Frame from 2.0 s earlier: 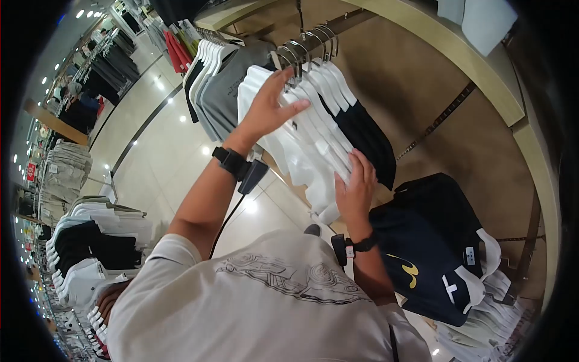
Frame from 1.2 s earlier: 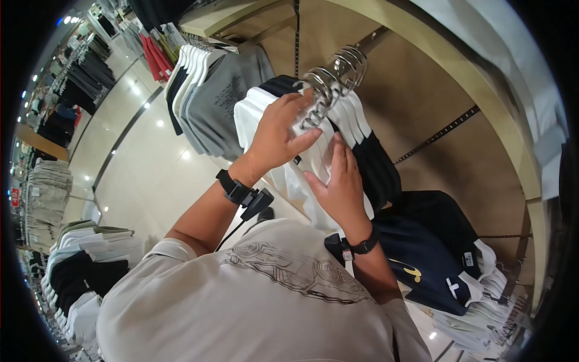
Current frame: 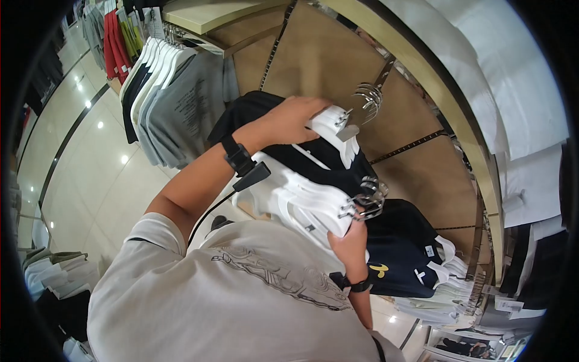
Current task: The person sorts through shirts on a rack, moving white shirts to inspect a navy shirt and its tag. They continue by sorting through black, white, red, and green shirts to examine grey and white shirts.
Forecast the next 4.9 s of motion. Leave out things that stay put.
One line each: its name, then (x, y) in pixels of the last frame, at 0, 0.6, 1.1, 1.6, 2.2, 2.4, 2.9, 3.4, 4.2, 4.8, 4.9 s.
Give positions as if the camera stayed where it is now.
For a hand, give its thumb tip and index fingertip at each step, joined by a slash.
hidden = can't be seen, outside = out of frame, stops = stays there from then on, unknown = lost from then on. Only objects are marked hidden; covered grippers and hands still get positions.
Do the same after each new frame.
bunch of white shirts on hangers: (294, 208) (320, 244) (358, 242) (356, 149) (279, 113) stops
bunch of black shirts on hangers: (294, 149) (304, 166) (290, 189) (283, 193) (276, 189) (278, 188) (275, 178) (274, 176) (260, 159) stops
left hand: (317, 131)/(334, 102) (310, 117)/(326, 100) (286, 146)/(309, 126) (285, 152)/(306, 133) (287, 155)/(306, 134) (290, 153)/(306, 129) (293, 146)/(303, 126) (284, 156)/(292, 127) (121, 214)/(124, 214) (96, 143)/(98, 145) (100, 124)/(101, 125)
right hand: (331, 229)/(347, 204) (347, 268)/(361, 262) (377, 239)/(398, 232) (368, 161)/(386, 141) (336, 152)/(348, 127) (342, 165)/(358, 135) (326, 174)/(344, 144) (329, 173)/(352, 154) (191, 64)/(198, 43) (196, 47)/(206, 40) (196, 46)/(205, 40)

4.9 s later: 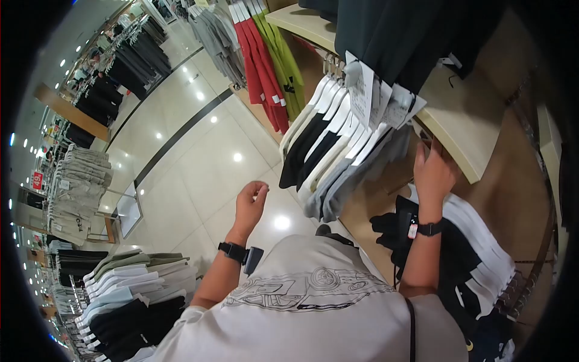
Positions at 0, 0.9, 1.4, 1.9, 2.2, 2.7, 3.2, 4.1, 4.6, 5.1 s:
pair of grey shirts on hangers: (360, 172) (364, 166) (349, 151) (324, 141) (321, 138) (324, 130) (329, 131) (316, 135) (316, 113) (324, 115)
left hand: (266, 187)/(266, 187) (306, 125)/(307, 103) (292, 113)/(298, 102) (275, 100)/(281, 90) (279, 102)/(282, 88) (318, 119)/(320, 86) (311, 113)/(322, 109) (304, 110)/(309, 109) (306, 115)/(313, 114) (306, 113)/(314, 113)
right hand: (423, 142)/(432, 137) (338, 152)/(367, 142) (321, 140)/(343, 130) (308, 126)/(339, 122) (301, 129)/(332, 123) (304, 135)/(331, 125) (319, 145)/(349, 134) (331, 157)/(335, 162) (314, 141)/(341, 145) (337, 149)/(359, 149)

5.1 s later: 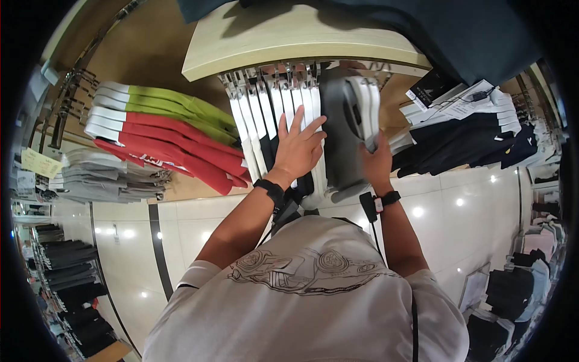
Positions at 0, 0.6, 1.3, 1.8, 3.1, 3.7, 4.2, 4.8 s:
pair of grey shirts on hangers: (353, 131) (364, 133) stops
pair of cream shirts on hangers: (318, 158) (318, 158) (329, 149) (336, 152) (336, 132) (362, 215) (414, 243) (415, 161)
left hand: (316, 146)/(323, 138) (317, 152)/(320, 136) (314, 152)/(318, 138) (313, 156)/(314, 136) (307, 157)/(306, 153) stops
right hand: (363, 145)/(379, 127) (353, 160)/(365, 132) (342, 163)/(351, 150) (351, 165)/(359, 147) (336, 140)/(348, 132) (396, 238)/(398, 228) (435, 246)/(436, 238) (427, 167)/(432, 152)

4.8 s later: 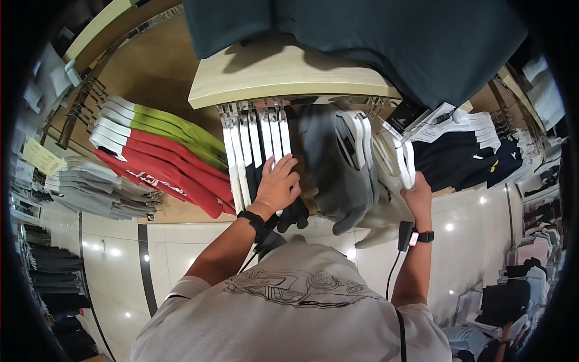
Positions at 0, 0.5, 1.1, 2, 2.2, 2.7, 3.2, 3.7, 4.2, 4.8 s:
pair of cream shirts on hangers: (394, 186) (369, 171) stops
pair of dark shirts on hangers: (294, 199) (294, 199) (294, 199) (295, 177) (294, 176) (282, 180) (275, 180) (285, 198) (344, 272) (391, 243)
left hand: (295, 184)/(295, 179) (297, 182)/(297, 178) (290, 178)/(290, 160) (268, 189)/(266, 181) (260, 188)/(261, 180) (252, 192)/(251, 184) (248, 192)/(249, 186) (252, 188)/(253, 181) (258, 188)/(258, 180) (261, 189)/(263, 182)
right hand: (405, 190)/(410, 176) (365, 177)/(375, 153) (302, 201)/(315, 169) (302, 181)/(316, 155) (320, 178)/(333, 154) (313, 179)/(326, 167) (316, 186)/(325, 177) (319, 231)/(330, 222) (382, 312)/(394, 302) (407, 255)/(413, 250)

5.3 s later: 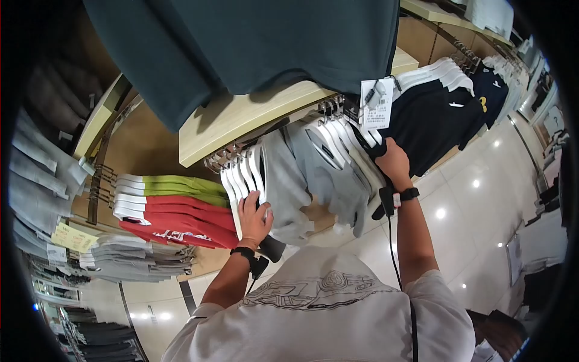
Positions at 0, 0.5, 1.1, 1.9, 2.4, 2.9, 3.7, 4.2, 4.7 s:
pair of dark shirts on hangers: (380, 163) (367, 163) (342, 174) stops
black shirt with white lettering: hidden hidden (252, 205) (252, 205) (259, 208) (258, 203) (268, 198) (310, 232) (397, 261)
light grey shirt: (285, 186) (285, 186) (285, 186) (279, 189) (283, 193) (283, 175) (299, 153) (354, 211) (427, 236)
left hand: (269, 213)/(268, 206) (273, 214)/(270, 206) (269, 214)/(268, 203) (240, 215)/(220, 198) (258, 224)/(230, 202) (251, 225)/(226, 203) (249, 224)/(225, 203) (251, 218)/(225, 202) (250, 215)/(228, 198)
right hand: (382, 157)/(386, 142) (358, 160)/(370, 145) (300, 224)/(300, 200) (262, 222)/(270, 207) (267, 216)/(274, 190) (275, 210)/(266, 189) (291, 190)/(292, 179) (355, 245)/(355, 228) (441, 263)/(440, 251)

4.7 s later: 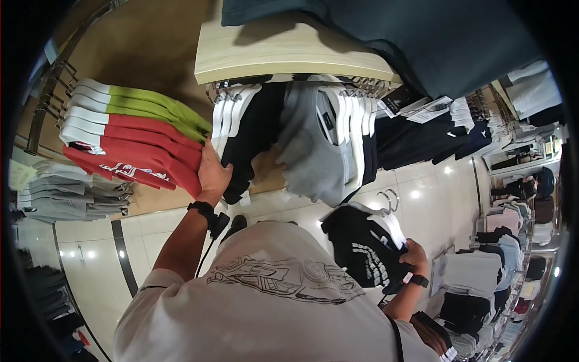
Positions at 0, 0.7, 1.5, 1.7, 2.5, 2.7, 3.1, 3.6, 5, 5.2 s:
black shirt with white lettering: (364, 246) (383, 176) (359, 149) (348, 155) (337, 159) stops
light grey shirt: (394, 231) (408, 152) (366, 125) (352, 126) (330, 158) (330, 158) (330, 158) (330, 158) (364, 149) (361, 143)
black shirt with white lettering: (252, 140) (252, 140) (252, 140) (252, 140) (252, 140) (259, 149) (258, 145) (259, 145) (269, 159) (269, 159)
left hand: (228, 164)/(209, 137) (230, 166)/(211, 139) (232, 170)/(211, 145) (236, 170)/(214, 146) (246, 164)/(231, 152) (241, 167)/(228, 156) (236, 172)/(225, 159) (231, 175)/(219, 159) (232, 169)/(228, 158) (230, 168)/(224, 157)
right hand: (403, 259)/(403, 248) (405, 173)/(409, 166) (360, 146)/(365, 133) (345, 147)/(352, 135) (262, 177)/(262, 153) (244, 176)/(253, 149) (250, 171)/(259, 157) (271, 168)/(278, 155) (379, 156)/(383, 154) (364, 162)/(370, 150)

